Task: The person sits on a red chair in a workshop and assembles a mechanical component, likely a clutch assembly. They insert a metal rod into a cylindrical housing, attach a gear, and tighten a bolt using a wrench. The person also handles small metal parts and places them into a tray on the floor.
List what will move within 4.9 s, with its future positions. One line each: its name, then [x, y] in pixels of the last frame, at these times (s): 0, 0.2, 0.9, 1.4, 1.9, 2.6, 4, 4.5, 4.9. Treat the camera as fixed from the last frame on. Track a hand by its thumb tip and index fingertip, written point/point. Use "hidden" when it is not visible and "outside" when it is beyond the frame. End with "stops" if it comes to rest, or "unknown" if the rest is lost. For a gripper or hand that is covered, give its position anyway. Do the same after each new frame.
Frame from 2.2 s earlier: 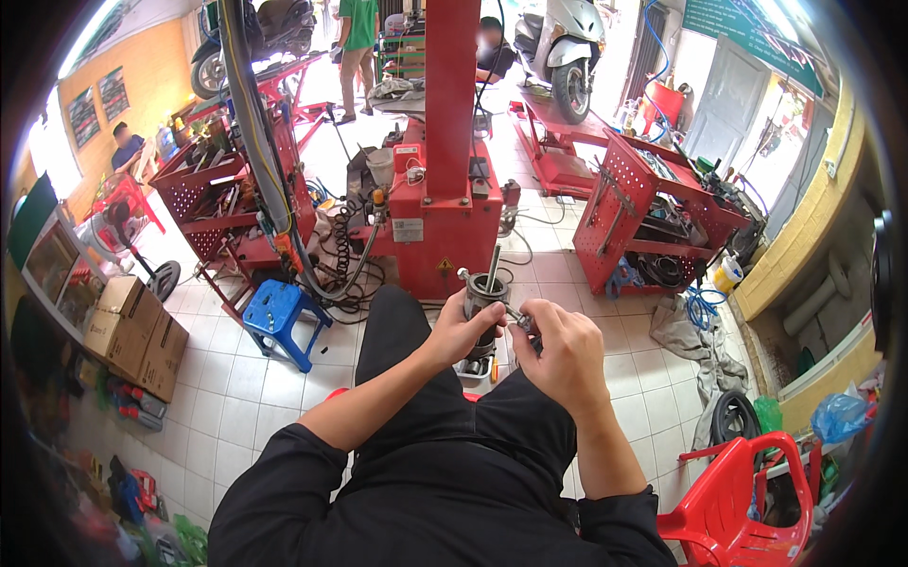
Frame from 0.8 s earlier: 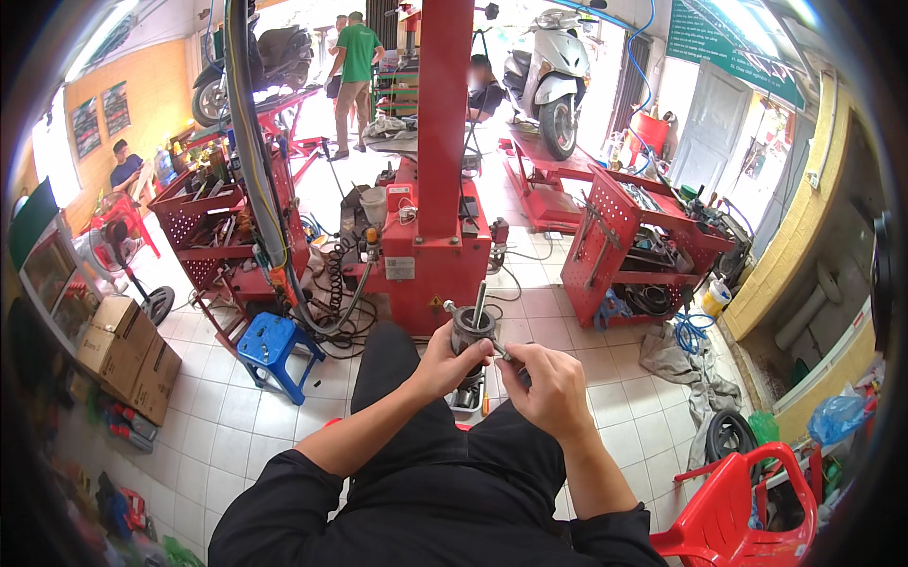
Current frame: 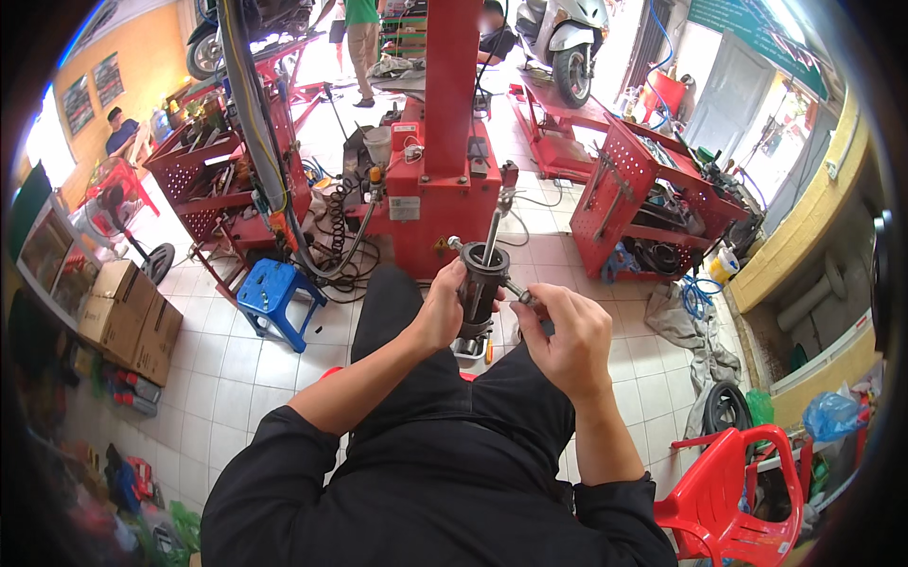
left hand: [462, 257]/[492, 266] [464, 259]/[495, 269] [464, 258]/[498, 269] [468, 259]/[498, 270] [466, 258]/[495, 270] [458, 282]/[488, 267] [451, 276]/[486, 270] unknown

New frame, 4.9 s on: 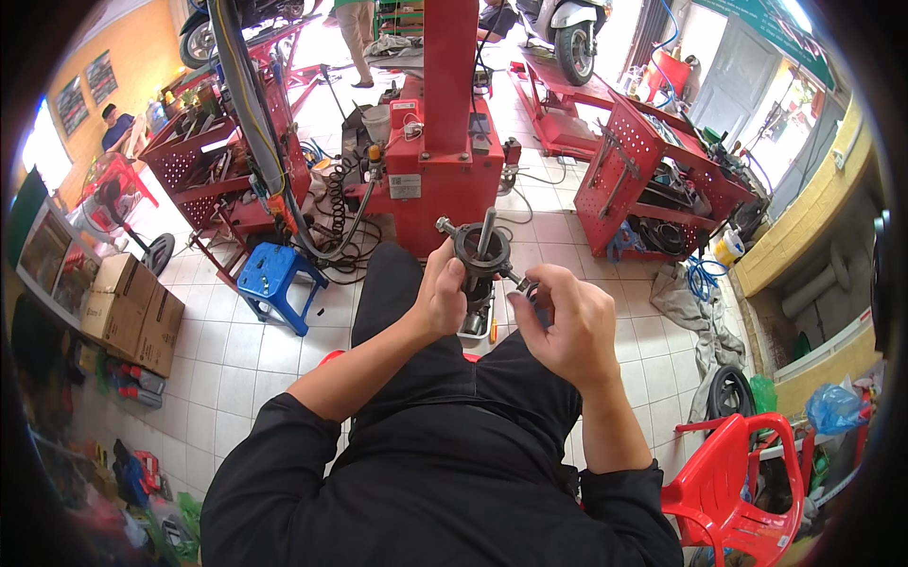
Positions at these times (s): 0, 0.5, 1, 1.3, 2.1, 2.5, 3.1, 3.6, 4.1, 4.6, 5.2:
cylindrical metal housing with rod and gear: [481, 262] [480, 263] [482, 263] [482, 262] [495, 267] [498, 276] [501, 280] [501, 280] [497, 263] [486, 228] [491, 240]
silver hex bolt: [521, 283] [519, 282] [520, 282] [520, 279] [523, 257] [532, 254] [536, 252] [536, 253] [529, 238] [506, 212] [511, 222]
left hand: [456, 259]/[488, 248] [456, 257]/[490, 248] [458, 255]/[491, 248] [457, 250]/[491, 245] [482, 237]/[510, 257] [497, 243]/[513, 255] [505, 248]/[512, 260] [499, 243]/[514, 258] [488, 219]/[505, 243] [459, 195]/[478, 207] [474, 214]/[483, 217]
right hand: [516, 295]/[535, 286] [515, 296]/[533, 284] [513, 296]/[532, 278] [516, 291]/[531, 275] [529, 260]/[543, 271] [543, 252]/[548, 265] [548, 245]/[542, 260] [548, 247]/[541, 260] [538, 230]/[536, 247] [512, 205]/[512, 218] [515, 215]/[510, 229]

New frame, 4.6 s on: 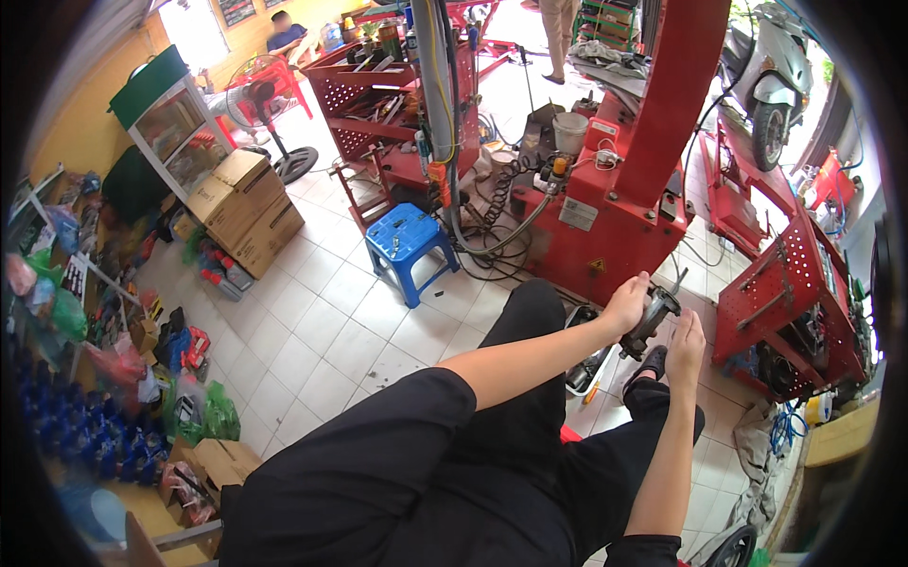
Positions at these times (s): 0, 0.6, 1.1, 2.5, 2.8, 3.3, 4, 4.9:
cylindrical metal housing with rod and gear: [651, 318] [645, 324] [645, 318] [656, 342] stops
silver hex bolt: [678, 313] [671, 315] [667, 314] [674, 340] stops
left hand: [642, 270]/[653, 291] [642, 288]/[648, 294] [640, 290]/[641, 300] [549, 369]/[546, 363] [549, 369]/[545, 363] [559, 372]/[559, 367] [558, 379]/[555, 373] [559, 378]/[548, 381]
right hand: [688, 310]/[679, 321] [679, 310]/[667, 322] [642, 313]/[644, 314] [649, 339]/[648, 344] [649, 337]/[648, 342] stops

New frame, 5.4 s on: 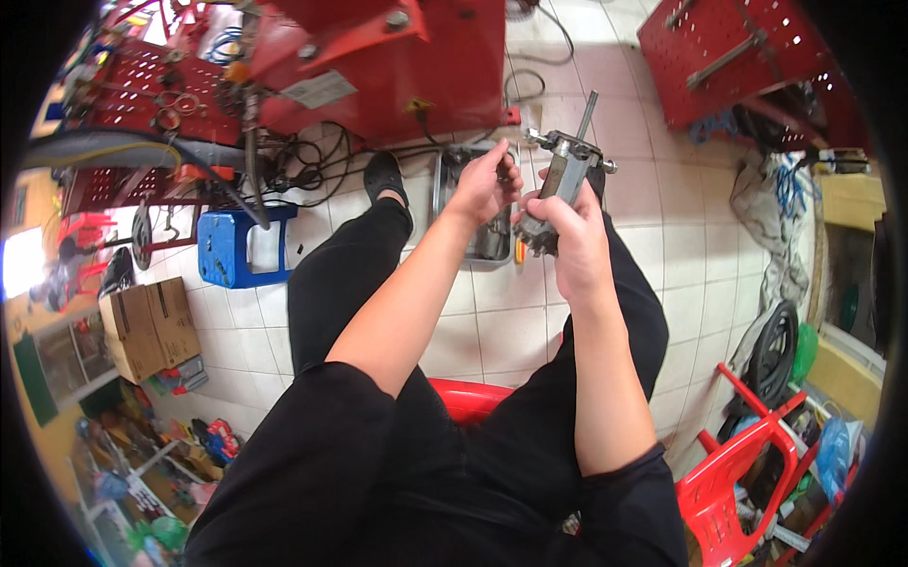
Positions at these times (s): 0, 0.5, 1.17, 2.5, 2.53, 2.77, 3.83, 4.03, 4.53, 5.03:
cylindrical metal housing with rod and gear: [563, 180] [512, 406] [483, 493] [481, 488] [476, 480] [445, 480] [514, 518] [515, 543] [492, 564] outside
silver hex bolt: [607, 164] [588, 401] [550, 508] [537, 494] [531, 485] [496, 484] [579, 533] hidden hidden hidden
small steel bolt: hidden [435, 363] [421, 462] [431, 471] [432, 471] hidden hidden hidden [436, 561] [430, 551]
left hand: [498, 142]/[504, 164] [427, 349]/[450, 334] [396, 456]/[403, 452] [400, 458]/[459, 467] [398, 457]/[457, 469] [387, 460]/[469, 459] [431, 517]/[451, 500] [426, 542]/[443, 527] [447, 563]/[444, 561] [437, 551]/[426, 550]
right hand: [539, 204]/[541, 176] [466, 416]/[470, 382] [444, 499]/[454, 472] [449, 494]/[458, 475] [448, 487]/[457, 471] [437, 493]/[452, 471] [472, 521]/[485, 501] [473, 548]/[487, 523] outside/[464, 544] outside/[455, 560]

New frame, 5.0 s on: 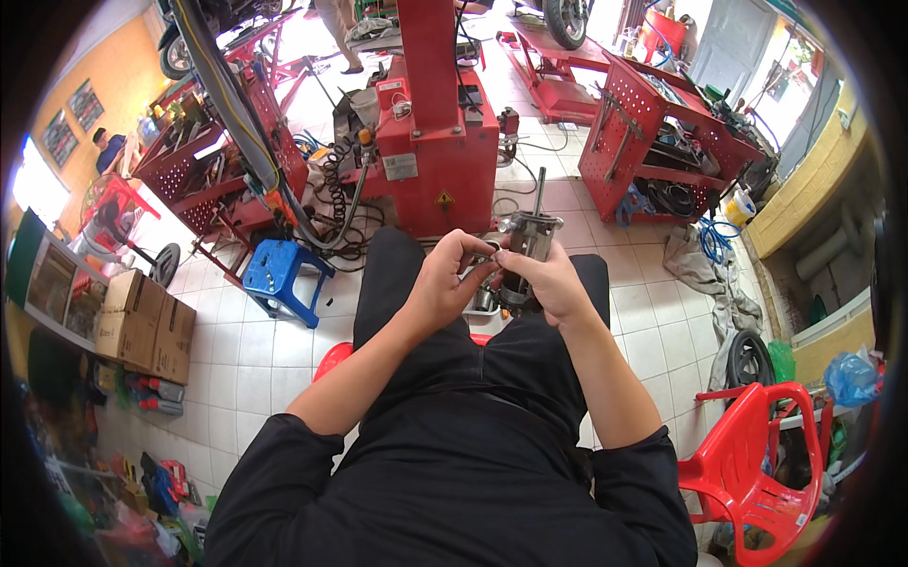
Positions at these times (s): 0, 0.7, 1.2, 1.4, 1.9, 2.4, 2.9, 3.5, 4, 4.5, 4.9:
cylindrical metal housing with rod and gear: [526, 249] [543, 244] [541, 246] [541, 247] [544, 249] [545, 251] [536, 256] [537, 255] [537, 251] [543, 251] [552, 247]
small steel bolt: [488, 254] [491, 249] [492, 250] [494, 250] [483, 240] [480, 240] [478, 238] [476, 240] [492, 253] stops
left hand: [491, 267]/[485, 254] [477, 250]/[489, 243] [478, 249]/[484, 243] [477, 249]/[482, 243] [466, 240]/[470, 232] [464, 240]/[465, 231] [462, 237]/[463, 228] [463, 239]/[464, 229] [477, 255]/[482, 245] [491, 269]/[493, 251] [494, 287]/[488, 251]
right hand: [502, 255]/[505, 240] [507, 258]/[511, 242] [509, 256]/[510, 236] [512, 248]/[513, 238] [520, 259]/[520, 228] [520, 267]/[517, 235] [510, 276]/[508, 247] [511, 272]/[513, 242] [505, 261]/[509, 237] [510, 259]/[515, 233] [517, 254]/[523, 228]

